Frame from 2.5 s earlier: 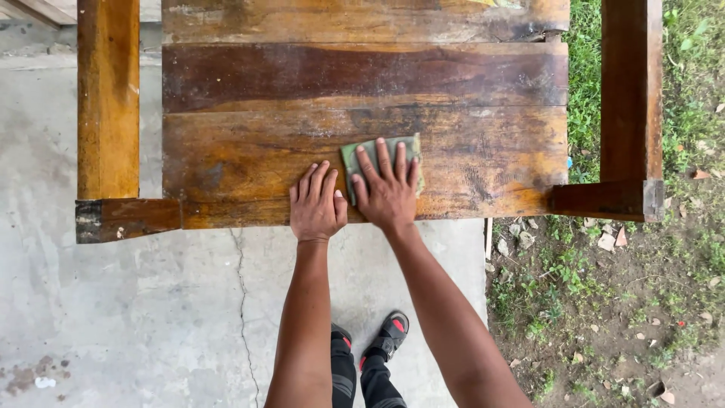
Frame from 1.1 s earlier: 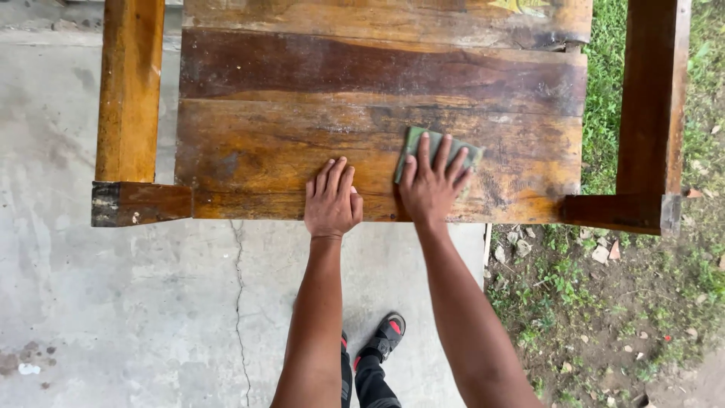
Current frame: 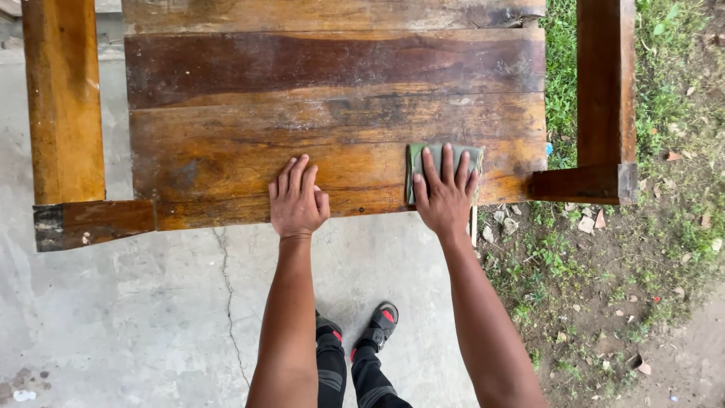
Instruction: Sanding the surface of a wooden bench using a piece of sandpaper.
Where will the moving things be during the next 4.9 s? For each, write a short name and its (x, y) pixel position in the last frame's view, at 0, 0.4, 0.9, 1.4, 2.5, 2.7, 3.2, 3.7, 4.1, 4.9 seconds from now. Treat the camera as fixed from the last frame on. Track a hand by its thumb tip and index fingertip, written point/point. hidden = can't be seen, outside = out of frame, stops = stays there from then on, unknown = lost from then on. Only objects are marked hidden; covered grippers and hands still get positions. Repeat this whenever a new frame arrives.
folded green sandpaper: (444, 175) (460, 176) (381, 204) (463, 182) (317, 179) (317, 178) (326, 177) (278, 162) (324, 175) (326, 195)
left hand: (313, 189)/(312, 168) (318, 189)/(313, 169) (319, 190)/(314, 169) (318, 188)/(312, 170) (311, 182)/(295, 160) (314, 184)/(308, 165) (342, 190)/(345, 159) (302, 159)/(285, 134) (340, 188)/(345, 157) (351, 206)/(348, 177)
right hand: (418, 177)/(427, 149) (436, 174)/(448, 150) (356, 213)/(357, 184) (438, 180)/(452, 157) (390, 173)/(392, 151) (383, 167)/(386, 148) (371, 163)/(383, 143) (372, 162)/(383, 145) (372, 160)/(381, 145) (362, 161)/(385, 145)

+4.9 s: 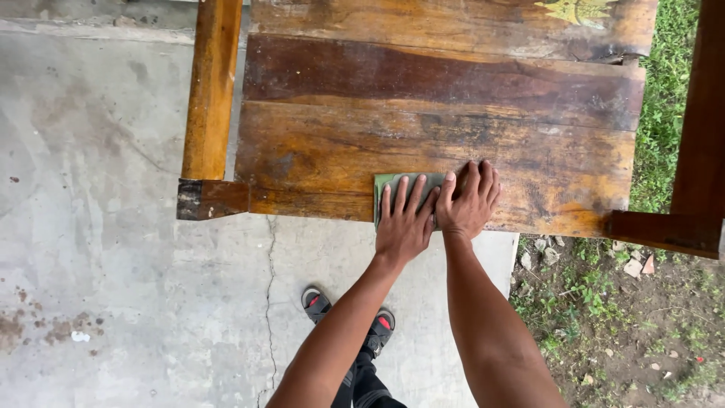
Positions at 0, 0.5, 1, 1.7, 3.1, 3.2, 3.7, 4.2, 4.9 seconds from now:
folded green sandpaper: (409, 202) (375, 176) (398, 194) (285, 185) (284, 177) (295, 172) (408, 181) (274, 155) (276, 148)
left hand: (432, 216)/(434, 187) (395, 185)/(392, 155) (415, 202)/(417, 174) (305, 193)/(299, 164) (311, 187)/(295, 159) (323, 181)/(307, 154) (428, 191)/(431, 160) (304, 161)/(286, 135) (304, 154)/(282, 127)
right hand: (451, 174)/(473, 161) (455, 176)/(476, 162) (441, 183)/(456, 160) (442, 180)/(454, 164) (441, 178)/(450, 163) (440, 178)/(450, 163) (450, 179)/(456, 163) (441, 180)/(459, 163) (435, 166)/(447, 148)

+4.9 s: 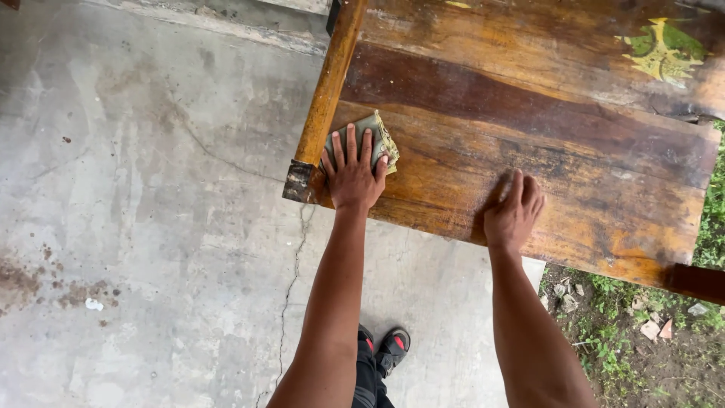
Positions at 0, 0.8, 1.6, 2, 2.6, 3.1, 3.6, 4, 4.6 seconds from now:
folded green sandpaper: (358, 147) (421, 153) (373, 141) (453, 152) (483, 166) (526, 164) (501, 154) (483, 143) (526, 132)
left hand: (384, 156)/(367, 128) (449, 165)/(442, 135) (405, 154)/(388, 128) (476, 167)/(468, 139) (417, 169)/(402, 143) stops
right hand: (506, 185)/(520, 169) (490, 172)/(505, 155) (496, 171)/(517, 155) (496, 172)/(522, 154) (475, 174)/(495, 158) (509, 163)/(530, 145) (468, 165)/(483, 141) (454, 144)/(474, 125) (494, 127)/(515, 109)

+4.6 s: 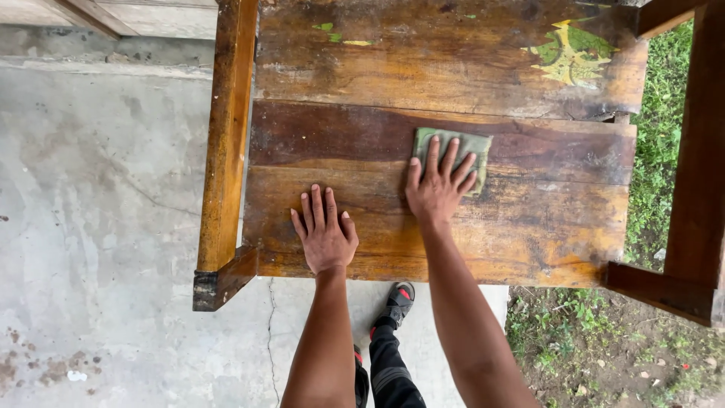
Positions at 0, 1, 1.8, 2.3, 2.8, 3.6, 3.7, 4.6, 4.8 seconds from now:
folded green sandpaper: (450, 161) (503, 147) (381, 166) (347, 159) (333, 148) (283, 137) (301, 139) (337, 136) (377, 138)
left hand: (343, 215)/(327, 189) (346, 193)/(340, 166) (374, 198)/(372, 171) (367, 183)/(358, 163) (364, 162)/(341, 129) (303, 139)/(275, 117) (325, 141)/(299, 116) (358, 138)/(341, 110) (396, 150)/(392, 122)
right hand: (417, 160)/(437, 137) (469, 146)/(488, 123) (406, 154)/(419, 129) stops

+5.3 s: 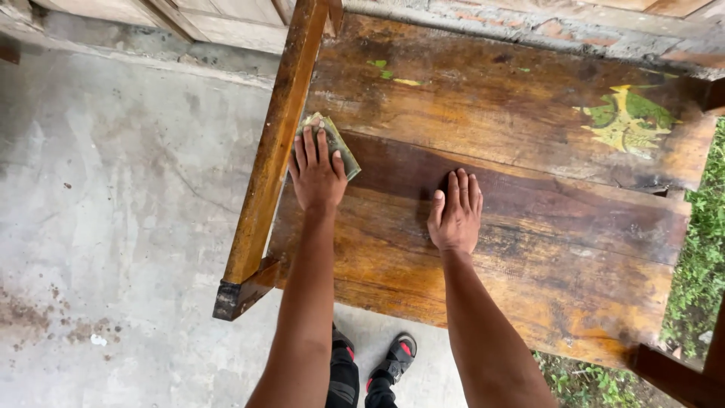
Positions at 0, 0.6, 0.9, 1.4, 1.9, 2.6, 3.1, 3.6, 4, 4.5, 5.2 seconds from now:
folded green sandpaper: (324, 151) (410, 188) (328, 191) (320, 197) (322, 167) (380, 164) (341, 156) (395, 173) (380, 162) (432, 176) (447, 173)
left hand: (337, 153)/(319, 128) (429, 203)/(430, 173) (350, 194)/(331, 169) (330, 198)/(305, 180) (335, 166)/(312, 145) (406, 177)/(396, 145) (366, 160)/(346, 133) (420, 188)/(415, 155) (402, 166)/(382, 140) (421, 186)/(414, 160) (426, 182)/(418, 155)
right hand: (441, 190)/(454, 172) (447, 195)/(458, 172) (447, 197)/(458, 174) (445, 197)/(458, 176) (441, 197)/(455, 175) (442, 192)/(457, 172) (440, 189)/(456, 170) (442, 190)/(457, 171) (440, 191)/(456, 171) (433, 190)/(460, 166) (433, 188)/(433, 164)

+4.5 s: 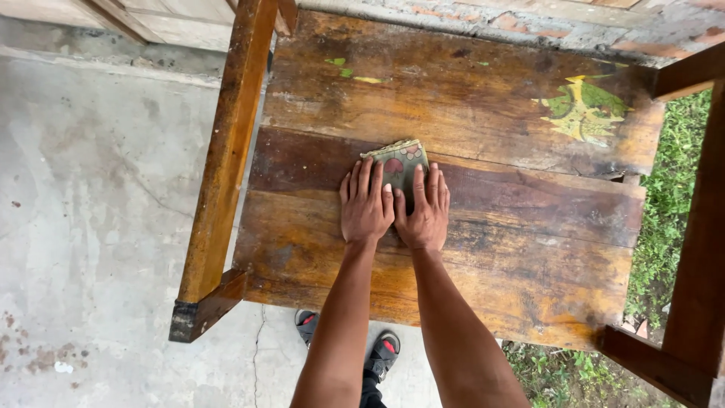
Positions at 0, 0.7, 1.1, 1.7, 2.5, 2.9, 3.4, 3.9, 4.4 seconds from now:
folded green sandpaper: (397, 176) (412, 172) (489, 188) (422, 183) (430, 175) (435, 180) (498, 194) (568, 199) (525, 209)
left hand: (386, 187)/(378, 160) (391, 183)/(381, 155) (396, 185)/(382, 160) (391, 184)/(380, 160) (392, 185)/(383, 161) (397, 187)/(381, 161) (391, 181)/(373, 154) (461, 212)/(451, 184) (468, 206)/(452, 183)
right hand: (399, 190)/(423, 164) (399, 188)/(397, 163) (474, 192)/(485, 169) (398, 192)/(406, 164) (401, 180)/(410, 151) (408, 188)/(416, 159) (472, 198)/(482, 168) (542, 199)/(556, 172) (501, 210)/(511, 180)

